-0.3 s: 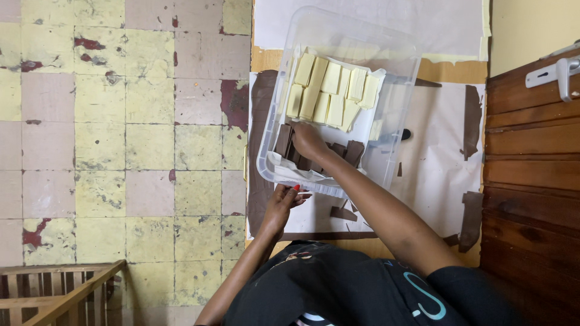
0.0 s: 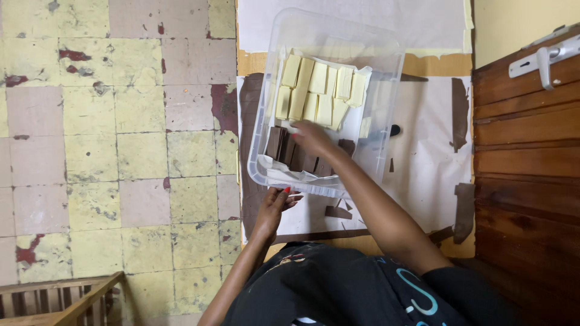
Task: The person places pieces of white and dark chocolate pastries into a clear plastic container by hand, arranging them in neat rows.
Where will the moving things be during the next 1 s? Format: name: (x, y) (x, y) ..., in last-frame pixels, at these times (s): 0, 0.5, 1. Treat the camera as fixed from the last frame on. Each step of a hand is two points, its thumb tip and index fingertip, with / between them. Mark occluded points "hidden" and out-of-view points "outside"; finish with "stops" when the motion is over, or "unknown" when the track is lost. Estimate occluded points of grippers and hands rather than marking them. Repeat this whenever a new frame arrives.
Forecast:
dark chocolate pastry piece: (345, 149) (340, 156) (338, 158)
left hand: (287, 191)/(289, 188) (286, 195)/(290, 190) (277, 205)/(282, 200)
right hand: (298, 138)/(296, 128) (342, 140)/(344, 140) (348, 142)/(346, 138)

